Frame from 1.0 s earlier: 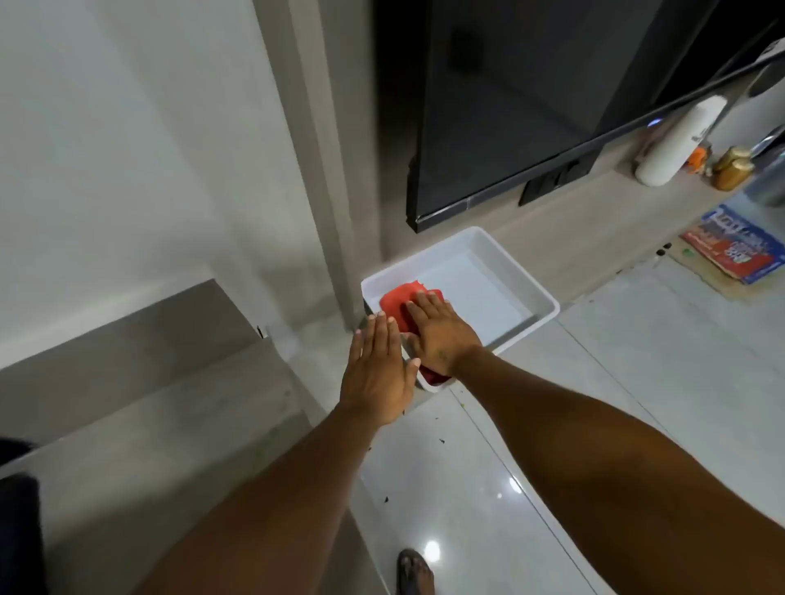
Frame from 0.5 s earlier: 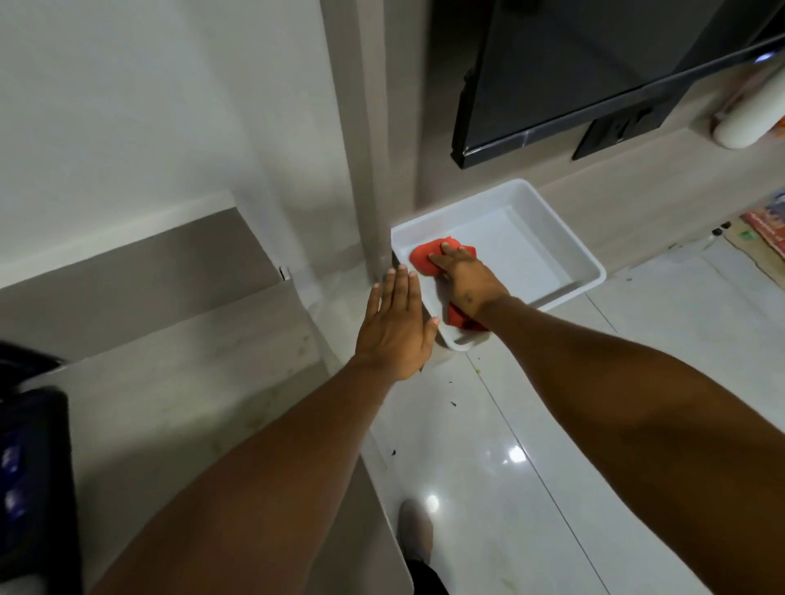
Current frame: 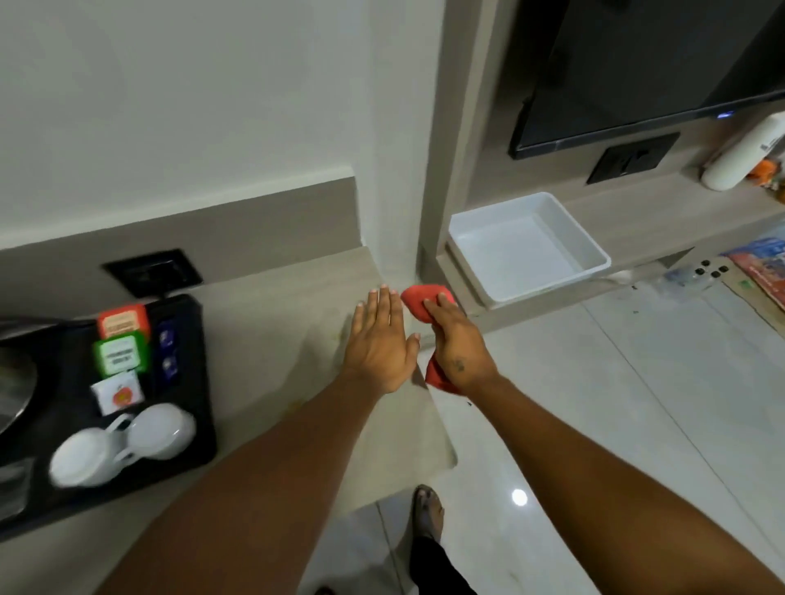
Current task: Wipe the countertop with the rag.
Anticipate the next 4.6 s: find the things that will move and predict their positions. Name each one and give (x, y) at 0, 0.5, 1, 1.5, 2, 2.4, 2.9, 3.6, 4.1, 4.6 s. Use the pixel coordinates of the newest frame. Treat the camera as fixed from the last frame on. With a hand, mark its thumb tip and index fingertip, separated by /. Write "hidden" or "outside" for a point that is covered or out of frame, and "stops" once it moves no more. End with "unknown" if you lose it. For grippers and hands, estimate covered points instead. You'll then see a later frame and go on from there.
red rag: (438, 334) (388, 436) (389, 408) (389, 349) (368, 302) (334, 297) (298, 301) (272, 337) (281, 360) (301, 381)
left hand: (414, 331)/(392, 290) (278, 492)/(247, 448) (286, 479)/(252, 432) (285, 479)/(252, 431) (287, 478)/(252, 431) (288, 481)/(252, 431) (288, 480)/(252, 431) (287, 479)/(250, 432) (286, 481)/(251, 431) (272, 500)/(240, 451)
right hand: (432, 325)/(430, 297) (362, 441)/(378, 407) (367, 401)/(376, 368) (372, 339)/(379, 314) (349, 297)/(352, 275) (316, 299)/(313, 278) (282, 309)/(276, 290) (260, 348)/(243, 337) (268, 371)/(254, 356) (281, 388)/(268, 368)

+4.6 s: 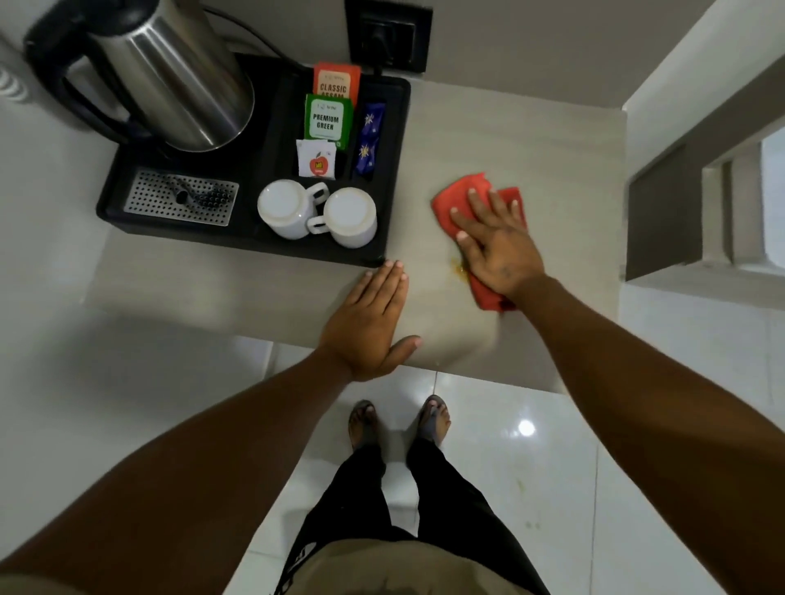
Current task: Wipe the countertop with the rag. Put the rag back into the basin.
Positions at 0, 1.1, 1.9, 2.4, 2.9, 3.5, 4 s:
red rag: (485, 238) (495, 275) (506, 210) (676, 136) (479, 300) (752, 241) outside
left hand: (417, 333)/(401, 275) (389, 347)/(379, 287) (392, 347)/(392, 284) (417, 343)/(426, 268) (387, 352)/(382, 291) (664, 234)/(667, 157) outside/(784, 148)
right hand: (464, 235)/(456, 208) (475, 250)/(489, 231) (482, 194)/(491, 175) (647, 112)/(665, 91) (454, 296)/(460, 263) outside outside

